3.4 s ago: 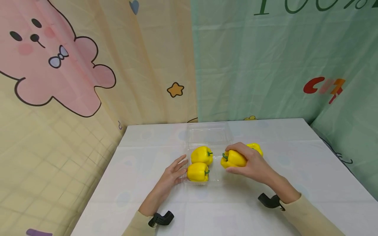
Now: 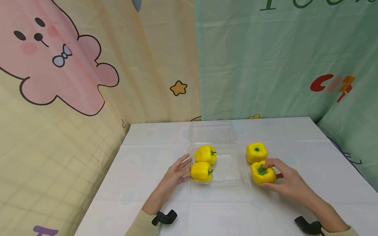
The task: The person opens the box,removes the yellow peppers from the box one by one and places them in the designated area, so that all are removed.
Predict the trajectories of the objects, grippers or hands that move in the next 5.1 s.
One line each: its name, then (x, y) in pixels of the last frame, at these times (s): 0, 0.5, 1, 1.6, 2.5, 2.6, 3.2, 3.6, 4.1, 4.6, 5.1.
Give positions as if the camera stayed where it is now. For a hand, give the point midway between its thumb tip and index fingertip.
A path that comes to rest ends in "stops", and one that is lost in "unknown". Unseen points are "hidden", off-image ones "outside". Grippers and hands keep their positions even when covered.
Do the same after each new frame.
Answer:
right hand: (263, 178) (263, 179) (265, 179) (263, 178) (265, 178) (265, 178) (265, 178) (265, 177) (265, 176) (271, 174) (273, 165)

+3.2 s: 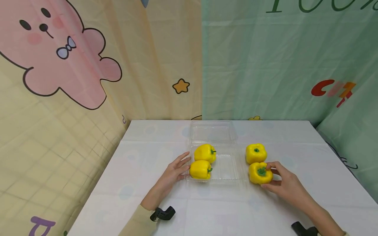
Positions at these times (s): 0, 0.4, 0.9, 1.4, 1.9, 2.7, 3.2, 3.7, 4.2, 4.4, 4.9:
right hand: (264, 179) (263, 177) (263, 177) (269, 174) (272, 166) (252, 156) (243, 153) (227, 148) (217, 146) (213, 146) (206, 150)

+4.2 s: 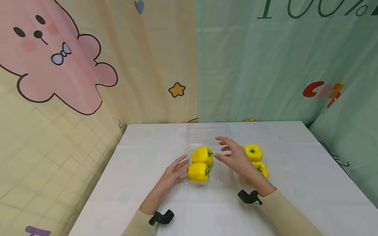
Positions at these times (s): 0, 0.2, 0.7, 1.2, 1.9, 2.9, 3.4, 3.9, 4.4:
right hand: (214, 147) (210, 148) (203, 152) (201, 153) (202, 153) (202, 150) (203, 149) (204, 148) (205, 146)

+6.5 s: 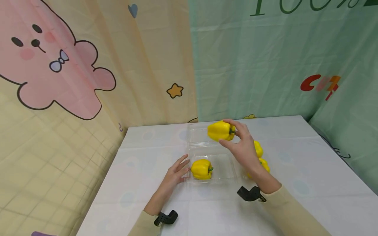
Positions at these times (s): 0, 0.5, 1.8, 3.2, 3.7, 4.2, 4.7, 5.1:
yellow bell pepper: (221, 131) (227, 130) (251, 126) (273, 132) (275, 138) (275, 142) (272, 147) (270, 147)
right hand: (221, 130) (228, 128) (251, 123) (273, 131) (273, 137) (272, 142) (269, 148) (267, 147)

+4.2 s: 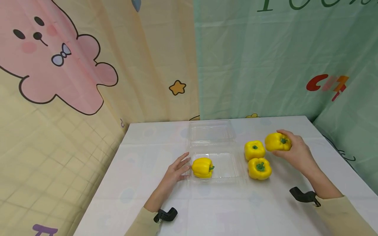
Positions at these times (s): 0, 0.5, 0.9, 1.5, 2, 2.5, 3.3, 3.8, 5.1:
yellow bell pepper: (278, 142) (275, 148) stops
right hand: (275, 142) (272, 148) (270, 148) (270, 147) (273, 147) (277, 145) (271, 140) (259, 140) (233, 147)

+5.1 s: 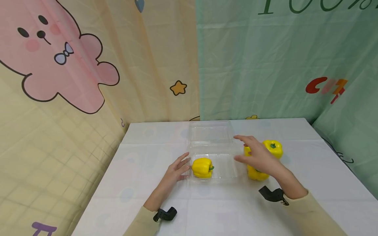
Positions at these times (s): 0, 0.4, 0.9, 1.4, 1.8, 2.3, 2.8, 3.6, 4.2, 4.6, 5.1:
right hand: (233, 148) (226, 153) (219, 157) (212, 160) (206, 162) (203, 165) stops

